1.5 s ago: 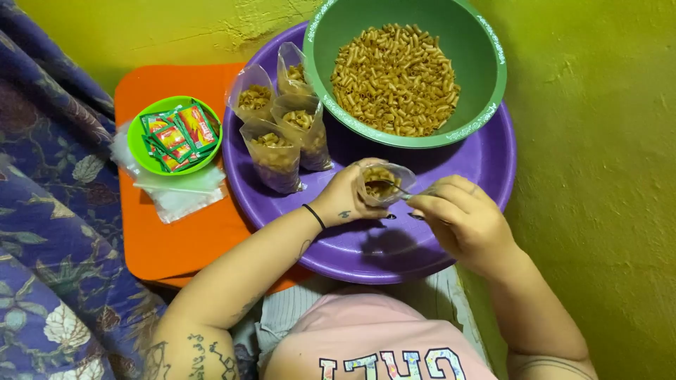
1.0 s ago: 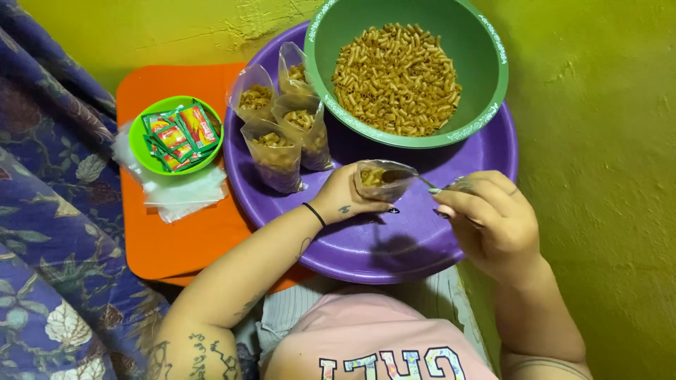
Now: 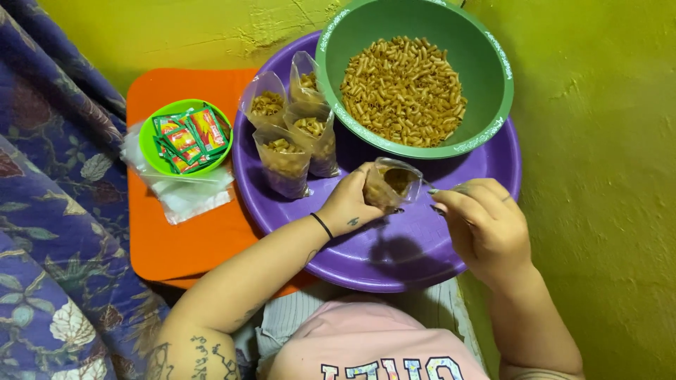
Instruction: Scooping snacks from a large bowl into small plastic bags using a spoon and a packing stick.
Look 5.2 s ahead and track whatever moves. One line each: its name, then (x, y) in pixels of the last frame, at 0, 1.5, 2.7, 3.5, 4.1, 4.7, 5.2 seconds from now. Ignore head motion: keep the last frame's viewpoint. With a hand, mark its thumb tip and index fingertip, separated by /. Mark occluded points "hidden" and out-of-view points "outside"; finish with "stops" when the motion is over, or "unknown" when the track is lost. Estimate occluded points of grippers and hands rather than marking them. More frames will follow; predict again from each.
metal spoon: (428, 185) (427, 181) (414, 201) (418, 191) (424, 195) (424, 193) (420, 190)
left hand: (391, 213)/(390, 171) (392, 214)/(385, 183) (398, 230)/(401, 176) (396, 212)/(398, 165) (393, 233)/(394, 173) (394, 215)/(390, 165) (399, 215)/(398, 176)
right hand: (447, 201)/(435, 197) (450, 190)/(438, 190) (429, 210)/(421, 210) (438, 209)/(429, 203) (442, 209)/(431, 204) (448, 212)/(436, 208) (440, 211)/(431, 204)

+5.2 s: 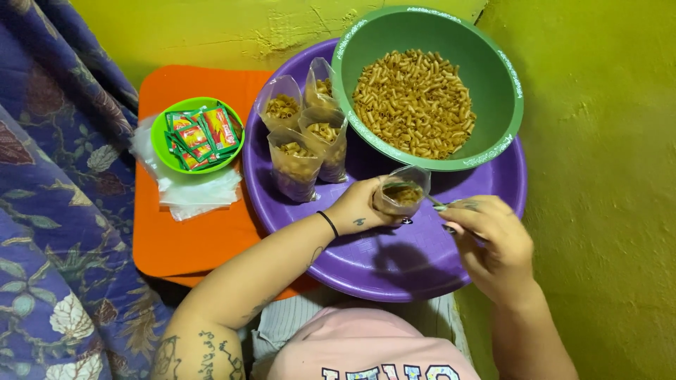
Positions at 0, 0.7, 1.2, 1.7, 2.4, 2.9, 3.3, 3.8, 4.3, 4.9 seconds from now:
metal spoon: (431, 199) (430, 207) (436, 203) (428, 205) (437, 136) (456, 138) (471, 155) (457, 187) (420, 217) (439, 211)
left hand: (405, 224)/(405, 185) (406, 231)/(406, 191) (410, 219)/(404, 186) (403, 227)/(403, 189) (402, 231)/(395, 182) (403, 233)/(396, 185) (403, 225)/(397, 183) (402, 225)/(405, 186) (403, 244)/(404, 189) (400, 228)/(403, 191)
right hand: (450, 221)/(441, 215) (445, 225)/(435, 218) (452, 225)/(444, 218) (443, 218)/(436, 214) (465, 128)/(456, 130) (491, 121)/(482, 128) (523, 142)/(517, 146) (500, 210)/(487, 200) (424, 226)/(418, 224) (458, 230)/(448, 226)

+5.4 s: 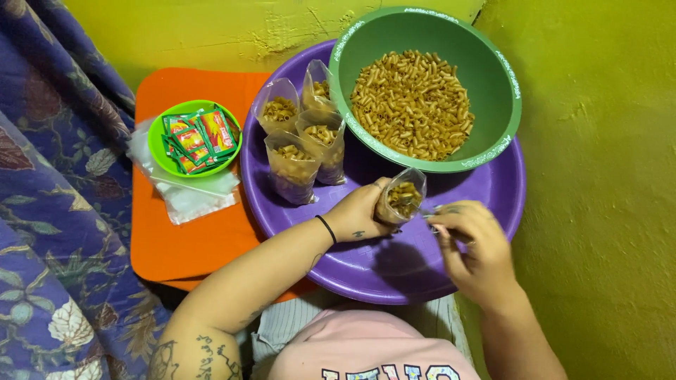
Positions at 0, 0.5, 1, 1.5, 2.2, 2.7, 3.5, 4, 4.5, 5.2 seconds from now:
metal spoon: (428, 214) (423, 215) (426, 212) (436, 214) (435, 216) (441, 217) (436, 221) (427, 216) (450, 215) (435, 214)
right hand: (439, 223)/(430, 221) (437, 226)/(430, 225) (445, 224)/(434, 223) (454, 231)/(444, 226) (450, 229)/(439, 226) (457, 234)/(447, 228) (452, 235)/(440, 230) (441, 231)/(432, 228) (470, 235)/(457, 226) (451, 225)/(440, 221)

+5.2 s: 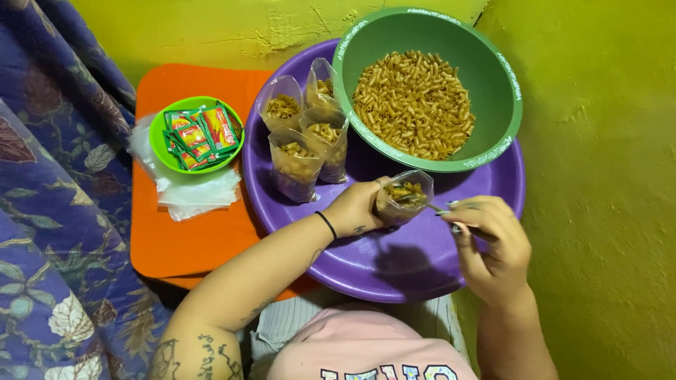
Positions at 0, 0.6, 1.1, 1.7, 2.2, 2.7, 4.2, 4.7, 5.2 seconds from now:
metal spoon: (440, 211) (433, 214) (430, 212) (439, 211) (446, 214) (448, 217) (449, 144) (482, 151) (484, 188)
right hand: (457, 222)/(445, 218) (448, 221)/(438, 219) (446, 224)/(439, 222) (452, 220)/(445, 218) (460, 226)/(450, 222) (462, 231)/(453, 225) (483, 130)/(476, 132) (526, 140)/(524, 144) (528, 211)/(515, 202)

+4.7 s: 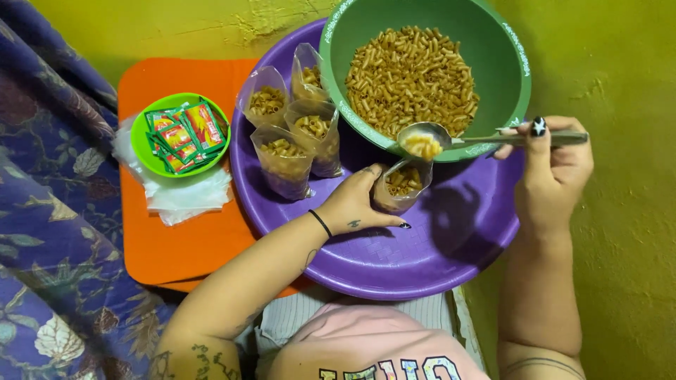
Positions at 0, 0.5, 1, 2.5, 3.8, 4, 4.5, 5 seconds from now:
metal spoon: (486, 139) (488, 183) (440, 203) (439, 211) (433, 208) (442, 209) (438, 214) (434, 205)
left hand: (406, 226)/(391, 184) (403, 219)/(396, 182) (401, 225)/(399, 177) (394, 216)/(394, 178) (403, 221)/(396, 177) (404, 213)/(397, 175) (405, 224)/(400, 179) (407, 221)/(402, 177)
right hand: (535, 126)/(532, 130) (536, 209)/(523, 198) (462, 214)/(454, 213) (455, 225)/(447, 221) (447, 220)/(440, 216) (454, 224)/(447, 218) (452, 227)/(446, 223) (448, 218)/(443, 216)

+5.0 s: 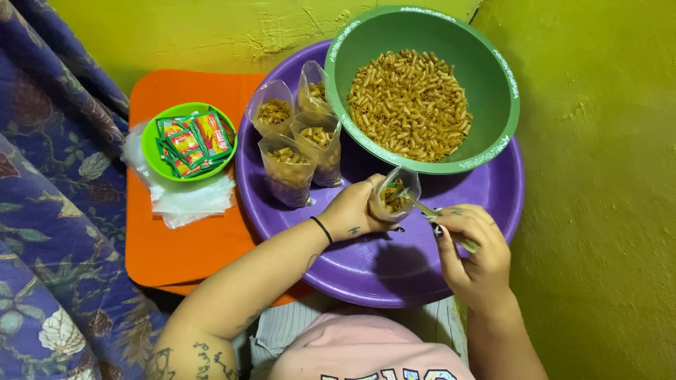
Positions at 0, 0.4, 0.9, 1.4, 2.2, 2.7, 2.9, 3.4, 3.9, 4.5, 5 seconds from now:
metal spoon: (428, 212) (424, 216) (424, 222) (425, 222) (451, 202) (436, 146) (442, 150) (441, 149) (467, 165) (444, 148) (470, 161)
left hand: (402, 230)/(398, 188) (401, 231)/(401, 190) (401, 228)/(396, 190) (402, 235)/(393, 187) (393, 235)/(383, 178) (396, 231)/(386, 181) (395, 231)/(386, 180) (398, 231)/(386, 179) (400, 231)/(389, 182) stops
right hand: (441, 225)/(437, 223) (436, 227)/(431, 226) (435, 229)/(430, 229) (438, 232)/(432, 232) (472, 222)/(464, 220) (463, 141)/(454, 145) (477, 139)/(464, 146) (471, 138)/(458, 147) (516, 163)/(504, 162) (479, 139)/(468, 144) (514, 164)/(498, 163)

